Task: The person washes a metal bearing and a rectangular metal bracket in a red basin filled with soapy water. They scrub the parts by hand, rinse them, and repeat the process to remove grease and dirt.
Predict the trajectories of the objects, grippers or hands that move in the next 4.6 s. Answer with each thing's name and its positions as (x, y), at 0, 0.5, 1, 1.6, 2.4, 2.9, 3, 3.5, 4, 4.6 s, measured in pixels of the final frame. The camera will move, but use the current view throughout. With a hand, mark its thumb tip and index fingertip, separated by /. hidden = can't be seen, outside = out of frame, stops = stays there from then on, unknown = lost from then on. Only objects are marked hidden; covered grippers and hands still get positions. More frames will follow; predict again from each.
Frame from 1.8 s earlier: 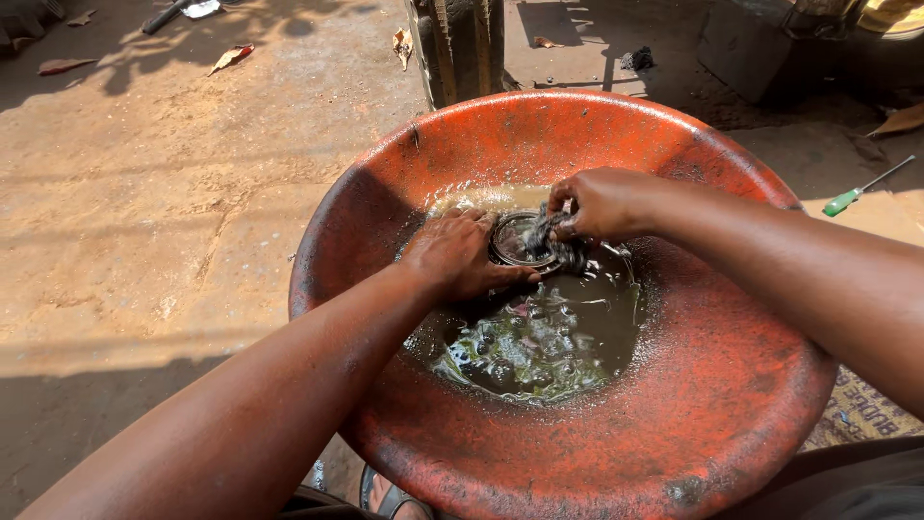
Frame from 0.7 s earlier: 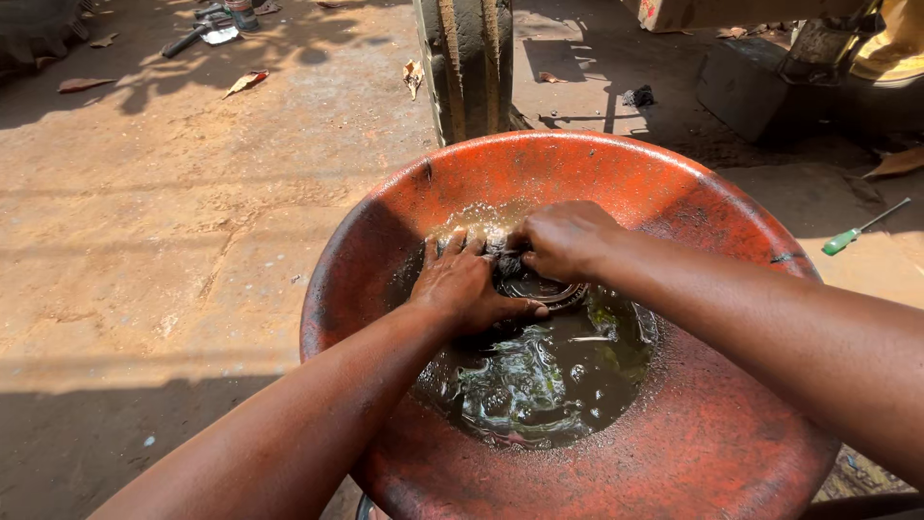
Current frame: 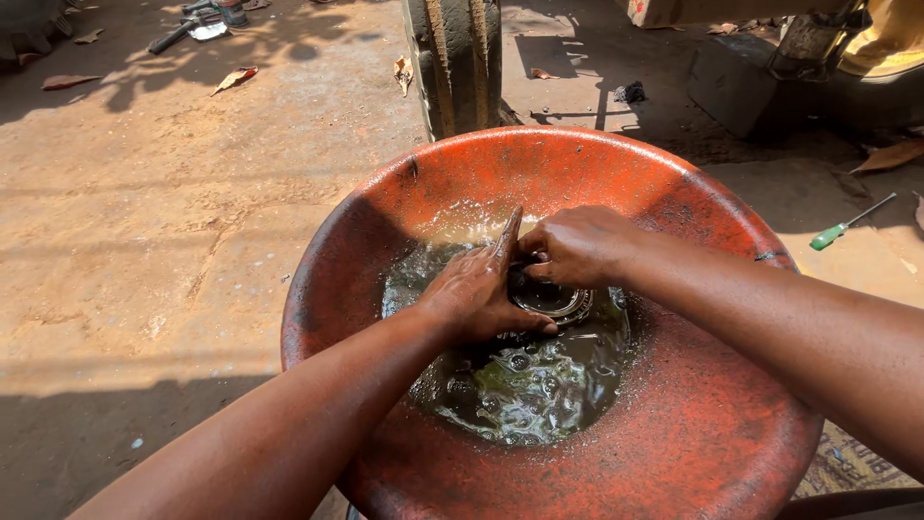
round metal roller bearing: (550, 292) (562, 285) (494, 267) (476, 281) (507, 269) (503, 261) (511, 260) (508, 257) (494, 268) (502, 271)
dark wet scrubbing rag: (527, 270) (590, 234) (555, 260) (508, 260) (562, 249) (580, 168) (569, 199) (504, 189) (473, 197) (564, 239)
left hand: (549, 334)/(506, 209) (551, 330)/(529, 306) (521, 283)/(482, 283) (481, 308)/(473, 305) (503, 280)/(487, 263) (515, 243)/(494, 228) (530, 244)/(507, 227) (540, 276)/(520, 245) (540, 282)/(538, 250) (515, 267)/(490, 252)
right hand: (530, 279)/(520, 261) (598, 230)/(588, 214) (567, 272)/(562, 241) (527, 261)/(519, 239) (557, 270)/(558, 237) (559, 152)/(543, 170) (532, 166)/(530, 177) (460, 131)/(487, 179) (440, 167)/(468, 212) (558, 250)/(566, 210)

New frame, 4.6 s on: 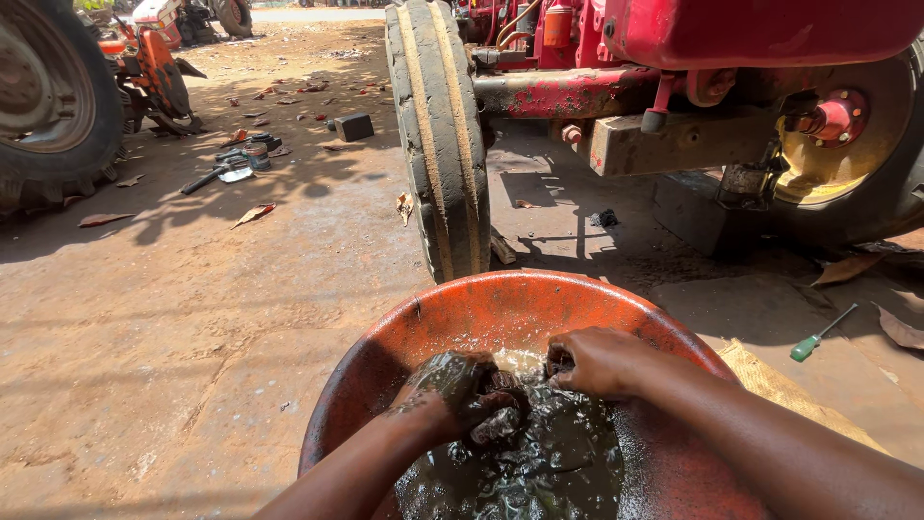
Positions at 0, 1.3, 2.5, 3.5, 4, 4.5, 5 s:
round metal roller bearing: (498, 406) (495, 417) (501, 418) (495, 411) (511, 416) (497, 379) (490, 370)
dark wet scrubbing rag: (554, 370) hidden (526, 362) (482, 347) (549, 356) hidden hidden
left hand: (510, 402)/(485, 385) (492, 379)/(475, 378) (491, 400)/(485, 366) (524, 391)/(536, 391) (511, 374)/(523, 382) (466, 308)/(510, 350) (458, 295)/(504, 344)
right hand: (550, 382)/(554, 340) (558, 423)/(546, 403) (500, 330)/(491, 364) (438, 322)/(470, 364) (519, 365)/(540, 360) (495, 406)/(498, 324) (493, 410)/(496, 320)

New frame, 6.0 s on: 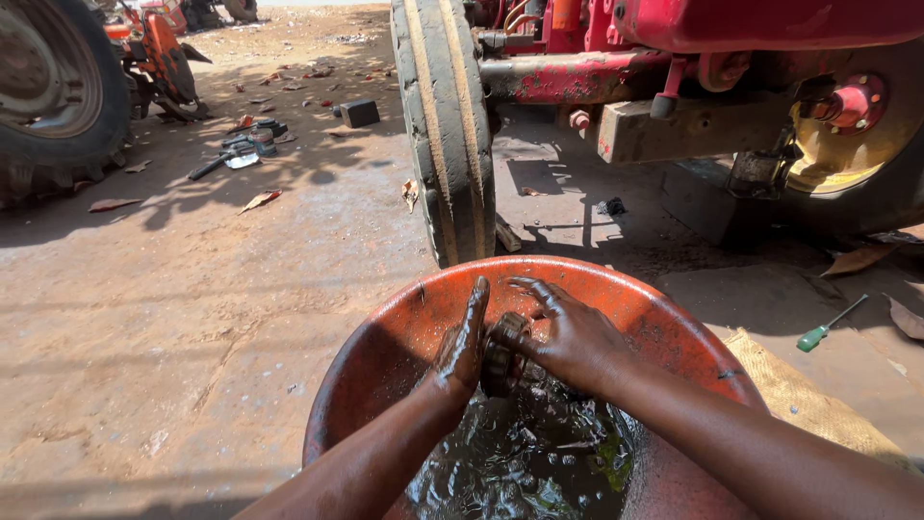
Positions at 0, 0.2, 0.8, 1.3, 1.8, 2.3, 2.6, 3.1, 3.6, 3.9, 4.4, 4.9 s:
round metal roller bearing: (505, 354) (495, 360) (497, 359) (497, 359) (492, 383) (502, 364) (512, 396) (510, 412) (521, 408) (513, 419) (516, 418) (490, 362)
dark wet scrubbing rag: hidden hidden hidden hidden hidden (542, 387) (575, 359) (574, 289) (520, 319) (519, 336) (513, 325) hidden
left hand: (473, 284)/(509, 339) (474, 277)/(511, 317) (477, 300)/(505, 323) (458, 289)/(504, 320) (465, 299)/(497, 336) (510, 331)/(496, 343) (515, 415)/(504, 394) (514, 420)/(500, 380) (528, 451)/(524, 394) (533, 450)/(519, 411) (536, 449)/(510, 420) (468, 311)/(481, 336)
right hand: (502, 340)/(520, 281) (493, 395)/(498, 311) (492, 391)/(503, 345) (499, 381)/(516, 305) (487, 414)/(492, 326) (548, 418)/(555, 393) (567, 395)/(568, 351) (596, 259)/(554, 282) (475, 284)/(494, 312) (470, 292)/(503, 336) (481, 309)/(504, 325) (538, 360)/(540, 339)

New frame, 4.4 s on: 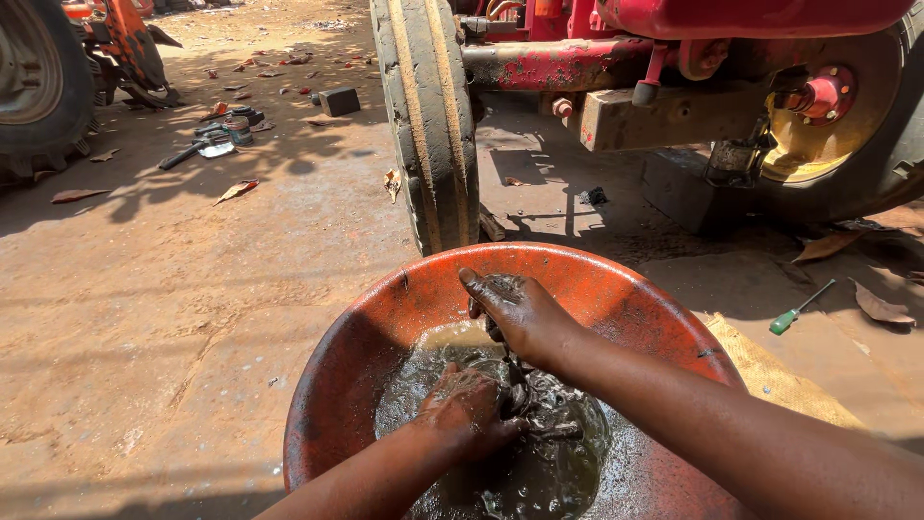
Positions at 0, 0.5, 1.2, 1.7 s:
round metal roller bearing: (501, 400) (474, 345) (499, 360) (496, 353)
left hand: (520, 429)/(494, 403) (452, 294)/(465, 320) (470, 345)/(469, 363) (474, 351)/(454, 331)
right hand: (465, 291)/(488, 309) (521, 341)/(523, 322) (513, 329)/(522, 336) (516, 342)/(521, 319)

